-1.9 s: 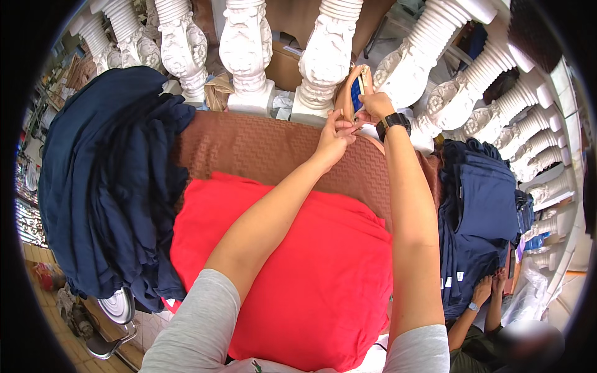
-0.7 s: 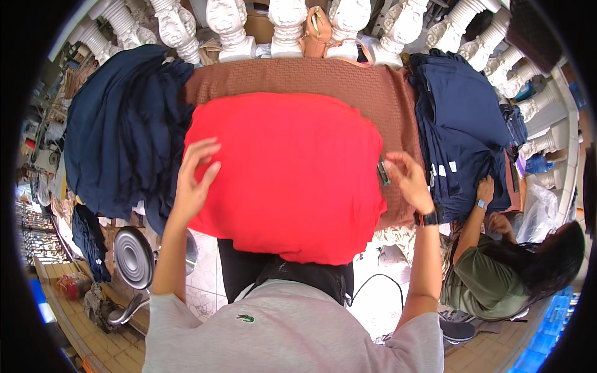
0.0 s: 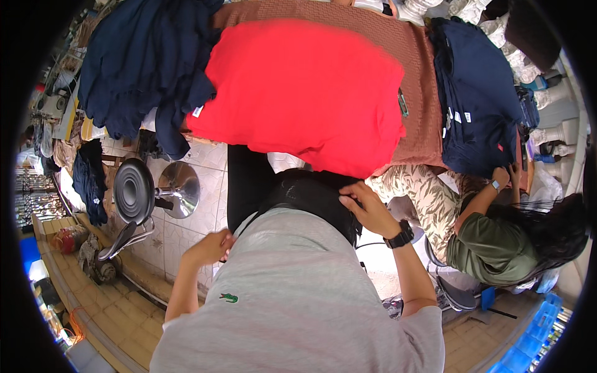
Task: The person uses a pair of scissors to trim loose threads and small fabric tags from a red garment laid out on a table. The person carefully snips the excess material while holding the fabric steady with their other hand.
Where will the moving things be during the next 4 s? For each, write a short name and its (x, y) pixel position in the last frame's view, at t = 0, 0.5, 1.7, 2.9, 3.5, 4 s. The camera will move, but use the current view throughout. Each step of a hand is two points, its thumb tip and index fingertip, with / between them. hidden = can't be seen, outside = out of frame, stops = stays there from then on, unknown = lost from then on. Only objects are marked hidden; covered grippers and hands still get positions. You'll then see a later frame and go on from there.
stack of red shirts: (300, 93) (300, 93) (300, 93) (300, 93) (300, 93) (310, 102)
thread snips: (403, 103) (403, 103) (403, 103) (403, 103) (400, 103) (411, 89)
left hand: (234, 244)/(230, 248) (239, 237)/(240, 238) (225, 246)/(222, 238) (244, 208)/(244, 204) (368, 160)/(371, 144) (318, 46)/(305, 23)
right hand: (342, 204)/(343, 194) (279, 195)/(281, 189) (358, 290)/(360, 283) (339, 214)/(342, 216) (398, 107)/(406, 102) (408, 94)/(413, 91)

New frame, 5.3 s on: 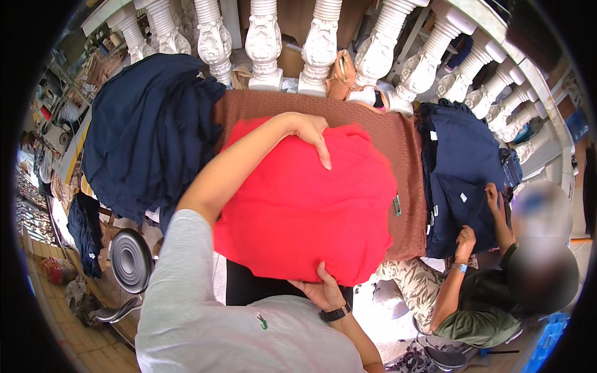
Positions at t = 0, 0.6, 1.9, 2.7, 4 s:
stack of red shirts: (303, 205) (333, 166) (312, 201) (303, 210) (296, 215)
red V-neck shirt: hidden hidden (333, 214) (332, 215) (307, 202)
thread snips: (396, 205) hidden hidden hidden (379, 155)
left hand: (325, 167)/(321, 154) (303, 221)/(345, 133) (306, 259)/(300, 239) (299, 241)/(292, 231) (259, 142)/(241, 132)
right hand: (318, 262)/(303, 254) (305, 226)/(301, 212) (408, 206)/(412, 199) (394, 229)/(397, 230) (363, 154)/(375, 148)

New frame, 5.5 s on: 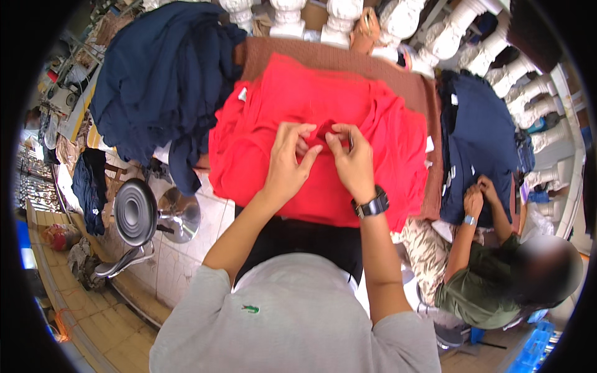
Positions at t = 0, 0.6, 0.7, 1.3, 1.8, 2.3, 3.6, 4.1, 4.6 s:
thread snips: (350, 143) (354, 151) (353, 150) (373, 137) (354, 170) (356, 156) (360, 155) (362, 153) (339, 164)
left hand: (321, 156)/(314, 134) (324, 187)/(321, 171) (323, 176)/(318, 158) (298, 126)/(300, 117) (337, 148)/(337, 139) (324, 137)/(323, 133) (329, 145)/(327, 148) stops
right hand: (331, 136)/(334, 134) (335, 145)/(341, 125) (331, 142)/(337, 127) (349, 126)/(351, 133) (332, 160)/(344, 157) (340, 148)/(344, 138) (343, 147)/(345, 141) (343, 147)/(345, 139) (344, 153)/(335, 166)

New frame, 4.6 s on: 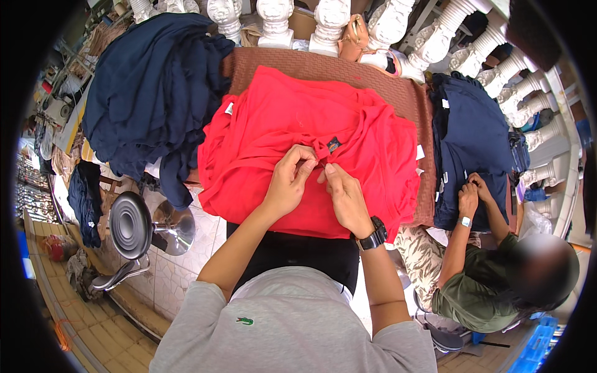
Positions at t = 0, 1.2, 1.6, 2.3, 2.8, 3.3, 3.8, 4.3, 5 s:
thread snips: (327, 177) (326, 178) (323, 169) (353, 141) (348, 149) (349, 151) (347, 152) (323, 177) (321, 167)
left hand: (314, 161)/(312, 163) (314, 170)/(312, 171) (314, 173)/(312, 174) (311, 159)/(303, 148) (315, 142)/(313, 137) (316, 146)/(316, 143) (313, 148)/(316, 147) (309, 152)/(308, 152) (312, 154)/(309, 155)
right hand: (331, 166)/(324, 179) (326, 166)/(320, 187) (323, 161)/(322, 183) (338, 132)/(332, 140) (334, 141)/(325, 147) (332, 145)/(325, 149) (329, 148)/(322, 154) (330, 161)/(313, 183) (326, 154)/(318, 179)

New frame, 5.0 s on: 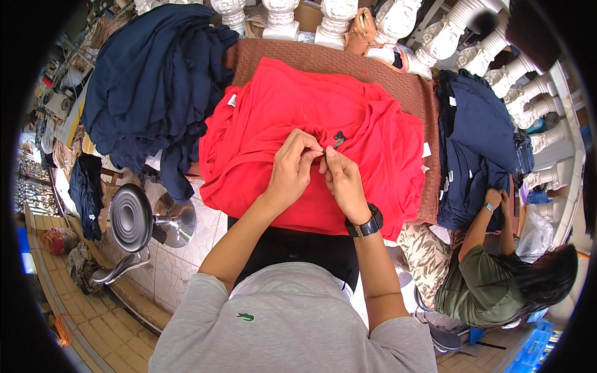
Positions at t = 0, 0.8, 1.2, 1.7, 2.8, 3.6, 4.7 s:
thread snips: (326, 161) (323, 165) (323, 160) (352, 152) (345, 149) (346, 169) (327, 178)
left hand: (317, 148)/(314, 149) (314, 149)/(312, 151) (318, 152)/(315, 153) (286, 164)/(286, 166) (300, 165)/(301, 163) (298, 151)/(300, 154) (312, 174)/(314, 178)
right hand: (331, 148)/(322, 174) (328, 153)/(316, 171) (326, 149)/(320, 172) (332, 146)/(334, 148) (323, 146)/(324, 141) (349, 144)/(328, 158) (333, 157)/(318, 174)

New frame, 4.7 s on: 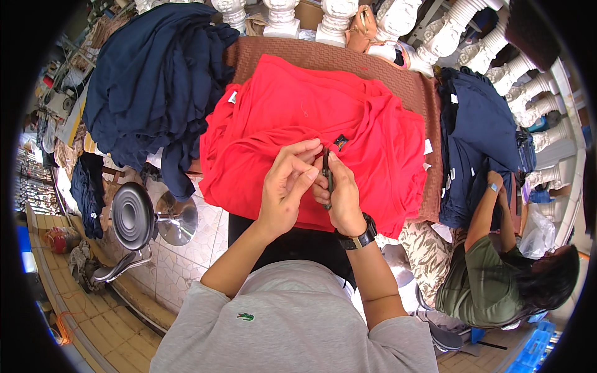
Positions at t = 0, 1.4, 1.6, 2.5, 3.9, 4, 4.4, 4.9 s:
thread snips: (327, 174) (363, 147) (351, 148) (356, 153) (327, 173) (327, 172) (362, 160) (369, 139)
left hand: (312, 170)/(314, 174) (291, 143)/(289, 127) (296, 148)/(294, 114) (315, 148)/(310, 144) (321, 162)/(321, 163) (319, 164)/(319, 164) (292, 227)/(289, 227) (314, 154)/(314, 136)
right hand: (333, 153)/(318, 171) (337, 139)/(345, 125) (323, 149)/(333, 126) (327, 151)/(332, 138) (335, 161)/(321, 180) (337, 161)/(323, 181) (343, 153)/(345, 152) (346, 129)/(347, 132)

